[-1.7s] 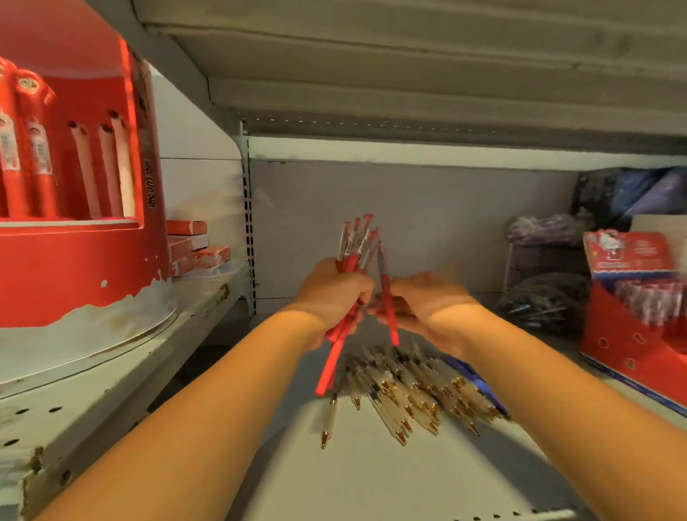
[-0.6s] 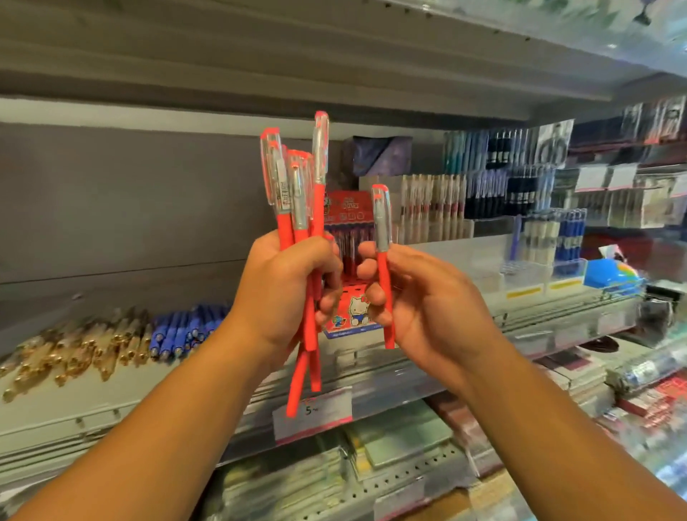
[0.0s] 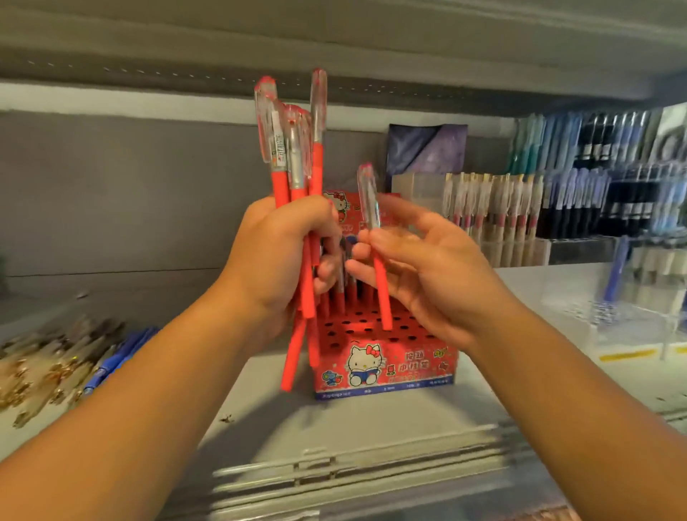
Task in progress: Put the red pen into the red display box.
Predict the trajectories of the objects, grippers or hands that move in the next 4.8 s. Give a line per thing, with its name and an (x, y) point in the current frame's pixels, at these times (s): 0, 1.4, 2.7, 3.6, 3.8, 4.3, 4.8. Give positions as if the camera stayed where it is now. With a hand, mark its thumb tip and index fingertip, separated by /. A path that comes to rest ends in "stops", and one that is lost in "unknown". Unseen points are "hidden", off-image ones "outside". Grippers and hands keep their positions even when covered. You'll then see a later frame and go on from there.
bunch of red pens: (299, 220) (315, 215) (333, 221) (333, 224) (329, 220) (320, 214) (322, 212)
red pen with clear cap: (377, 247) (366, 263) (360, 281) stops
red pen with clear cap: hidden hidden (345, 272) (355, 266) (366, 247) (387, 250) (385, 259)
left hand: (334, 239)/(331, 234) (334, 231)/(330, 234) (362, 221)/(356, 212) (361, 219)/(361, 212) (352, 216)/(350, 207) (335, 217)/(341, 217) (341, 213)/(340, 218)
right hand: (366, 239)/(366, 208) (350, 247)/(372, 214) (364, 238)/(359, 220) (361, 234)/(368, 216) (377, 214)/(389, 199) (374, 217)/(392, 197) (370, 228)/(385, 208)

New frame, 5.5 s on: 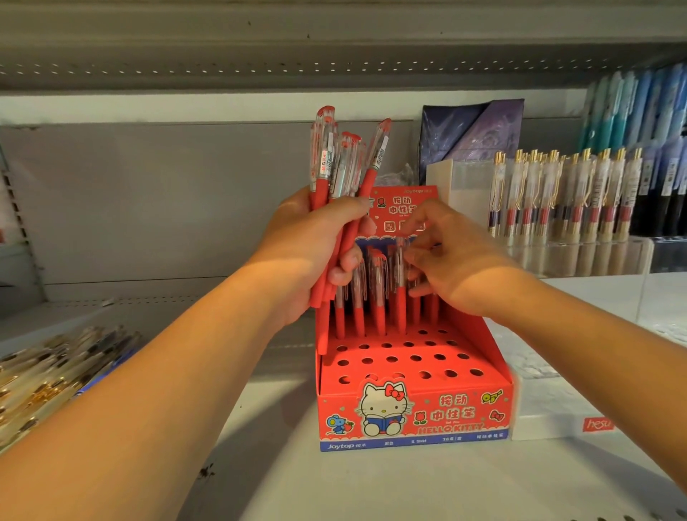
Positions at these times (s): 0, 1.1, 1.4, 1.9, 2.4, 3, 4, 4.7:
bunch of red pens: (336, 209) (363, 243) (363, 236) (349, 225) (351, 222) (349, 223) (350, 236) (342, 226)
red pen with clear cap: hidden (407, 231) (415, 232) (429, 249) (427, 272) (423, 293) stops
red pen with clear cap: hidden hidden hidden hidden hidden hidden (400, 232) (436, 270)
left hand: (365, 204)/(361, 209) (405, 241)/(402, 248) (402, 238)/(407, 236) (384, 224)/(380, 227) (383, 226)/(376, 229) (386, 219)/(380, 212) (390, 223)/(391, 224) (370, 216)/(372, 215)
right hand: (410, 250)/(402, 239) (422, 179)/(438, 183) (432, 175)/(454, 161) (411, 214)/(424, 178) (406, 240)/(427, 211) (404, 267)/(431, 259) (425, 189)/(429, 173) (434, 225)/(412, 201)

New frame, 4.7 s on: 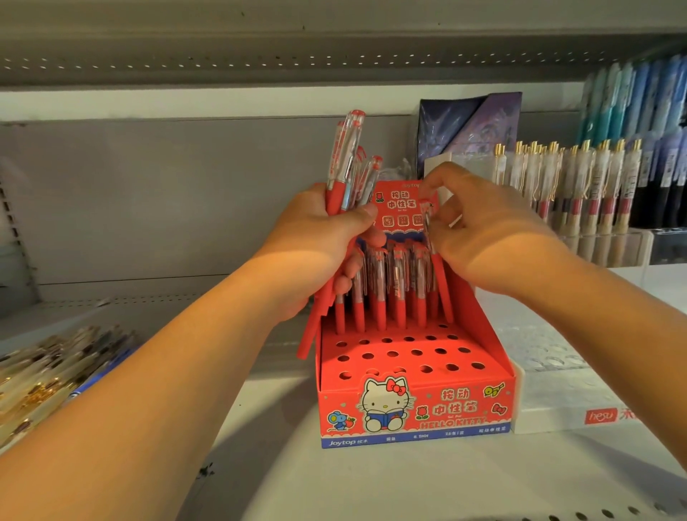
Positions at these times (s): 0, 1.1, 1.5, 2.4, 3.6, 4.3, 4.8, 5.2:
bunch of red pens: (340, 220) (347, 222) (360, 236) (324, 200) (315, 194) (344, 216) (331, 188) (315, 170)
red pen with clear cap: (437, 263) (441, 286) (418, 292) stops
red pen with clear cap: hidden hidden (379, 242) (380, 260) (334, 303) stops
red pen with clear cap: hidden hidden hidden hidden hidden (331, 286) (366, 219) (376, 261)
left hand: (369, 210)/(372, 209) (385, 217)/(381, 217) (407, 242)/(406, 234) (349, 198)/(354, 187) (343, 191)/(346, 174) (379, 213)/(383, 203) (358, 177)/(372, 176) (340, 149)/(353, 146)
right hand: (434, 218)/(412, 194) (438, 236)/(435, 237) (399, 205)/(386, 212) (375, 222)/(416, 179) (351, 282)/(333, 254) (375, 239)/(363, 227) (410, 186)/(404, 186) (397, 210)/(400, 198)

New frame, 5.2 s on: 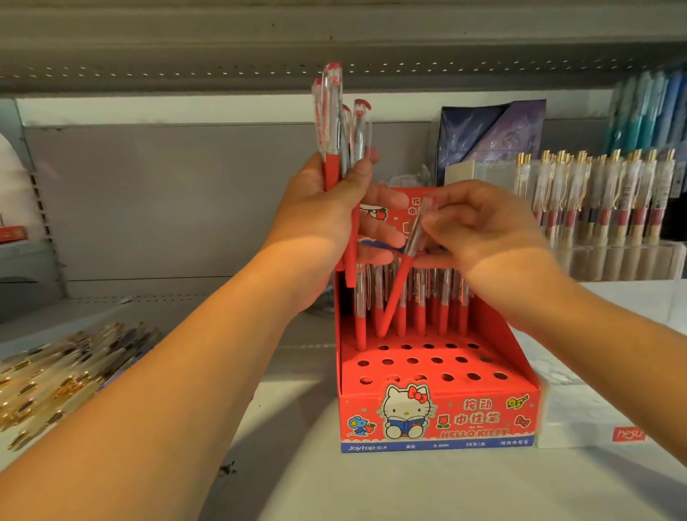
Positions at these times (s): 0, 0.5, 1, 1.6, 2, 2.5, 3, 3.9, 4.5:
bunch of red pens: (341, 177) (346, 184) (353, 194) (356, 194) (372, 208) (364, 202) (363, 204) (379, 219) (366, 202)
red pen with clear cap: (405, 269) (402, 280) (383, 299) (390, 302) (393, 312) stops
red pen with clear cap: hidden hidden hidden hidden (387, 231) (427, 237) (421, 280) (414, 310) (414, 310)
red pen with clear cap: hidden hidden hidden hidden hidden hidden hidden (394, 245) (434, 239)
left hand: (366, 157)/(380, 154) (372, 174)/(379, 180) (384, 178)/(384, 193) (388, 180)/(389, 190) (410, 205)/(411, 207) (398, 200)/(403, 214) (396, 201)/(390, 220) (412, 224)/(417, 234) (398, 198)/(409, 218)
right hand: (420, 217)/(424, 205) (408, 230)/(416, 215) (389, 260)/(380, 243) (390, 265)/(385, 263) (429, 201)/(415, 185) (453, 173)/(453, 167) (420, 230)/(418, 205) (434, 193)/(428, 191) (460, 178)/(464, 171)

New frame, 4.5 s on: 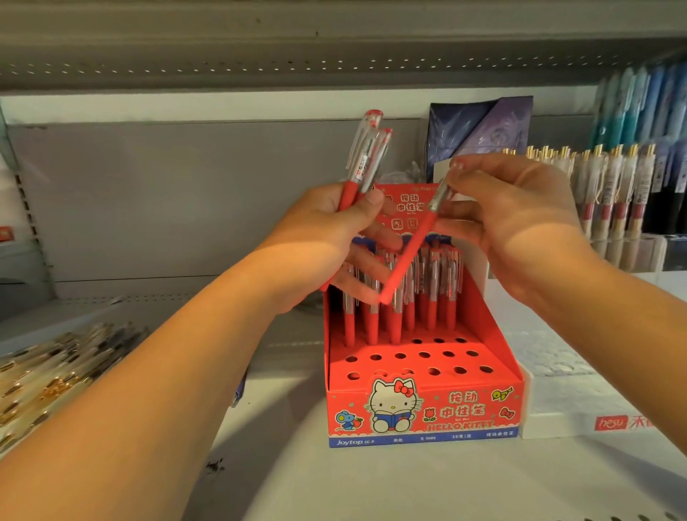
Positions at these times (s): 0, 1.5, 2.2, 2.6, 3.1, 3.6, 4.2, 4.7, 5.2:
bunch of red pens: (352, 199) (383, 220) (374, 213) (377, 218) hidden hidden hidden hidden hidden
red pen with clear cap: (419, 234) (417, 300) stops
red pen with clear cap: hidden (385, 224) (436, 251) (436, 269) (435, 296) (440, 298) stops
red pen with clear cap: hidden hidden (374, 213) (377, 218) (385, 219) (396, 224) (414, 244) (457, 246) (459, 272)
left hand: (383, 194)/(396, 214) (397, 222)/(407, 227) (389, 214)/(400, 220) (376, 210)/(399, 219) (387, 206)/(401, 210) (393, 215)/(408, 215) (410, 234)/(419, 233) (437, 279)/(417, 228) (453, 287)/(427, 234)
right hand: (446, 174)/(449, 166) (411, 215)/(409, 212) (444, 198)/(438, 171) (434, 218)/(429, 195) (425, 248)/(414, 233) (435, 242)/(437, 241) (431, 175)/(432, 158) (450, 182)/(445, 167) (442, 208)/(446, 196)

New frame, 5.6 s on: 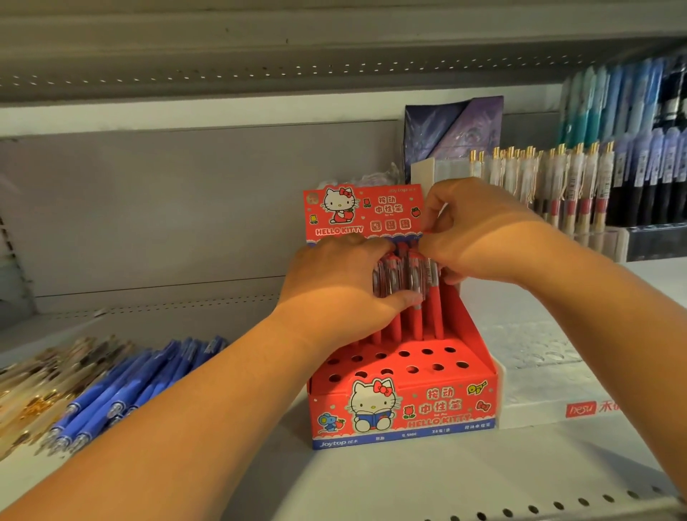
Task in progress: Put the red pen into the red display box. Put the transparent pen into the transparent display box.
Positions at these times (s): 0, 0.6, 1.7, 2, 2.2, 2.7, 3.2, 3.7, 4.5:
bunch of transparent gold-tipped pens: (27, 381) (27, 381) (27, 381) (27, 381) (27, 381) (27, 381) outside outside outside
transparent gold-tipped pen: hidden hidden hidden hidden hidden hidden (19, 394) (28, 380) outside
left hand: (424, 288)/(399, 244) (427, 296)/(404, 246) outside outside outside (2, 371)/outside outside outside outside
right hand: (418, 242)/(417, 230) (451, 282)/(425, 256) outside outside outside/(6, 354) (22, 360)/(30, 362) outside/(15, 383) (2, 369)/(30, 363) outside

